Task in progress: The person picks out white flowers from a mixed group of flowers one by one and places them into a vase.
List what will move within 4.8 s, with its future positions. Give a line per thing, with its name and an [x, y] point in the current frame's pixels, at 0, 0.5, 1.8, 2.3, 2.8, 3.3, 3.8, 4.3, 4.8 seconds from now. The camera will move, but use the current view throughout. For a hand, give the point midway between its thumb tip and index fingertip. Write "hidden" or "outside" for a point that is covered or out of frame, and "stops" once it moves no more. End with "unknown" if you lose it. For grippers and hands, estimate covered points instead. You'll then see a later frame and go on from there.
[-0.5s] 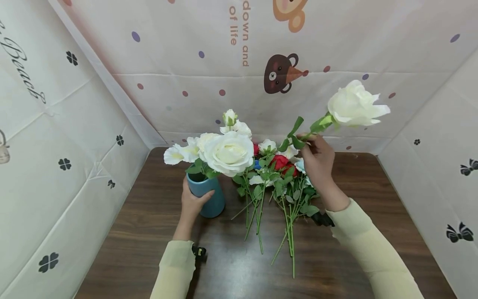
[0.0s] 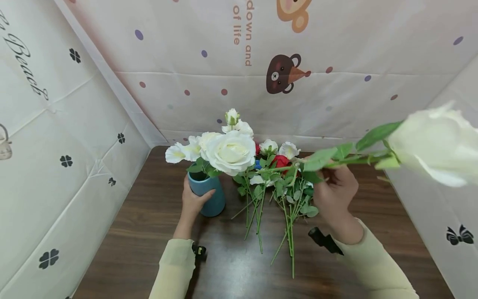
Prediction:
white rose with pointed petals: [348, 142] [341, 190] [221, 121] [231, 111] [237, 109] [246, 116] stops
white rose with broad leaves: [269, 148] [269, 148] [269, 148] [269, 148] [269, 148] [269, 148] [269, 148] [272, 149] [277, 139]

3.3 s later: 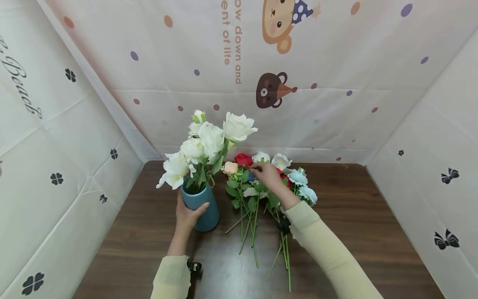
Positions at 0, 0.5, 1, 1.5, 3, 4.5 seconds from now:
white rose with broad leaves: [261, 159] [261, 159] [262, 161] [266, 151] [316, 112] [224, 131]
right hand: [249, 170] [262, 184] [261, 186] [263, 177] [259, 149] [215, 166]

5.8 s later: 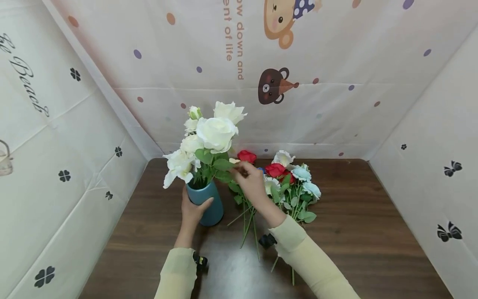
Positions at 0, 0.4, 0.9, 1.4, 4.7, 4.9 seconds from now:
white iris stem: [270, 184] [270, 184] [266, 186] [264, 181] [178, 187] [178, 187]
right hand: [233, 168] [264, 194] [261, 200] [262, 194] [228, 182] [264, 169]

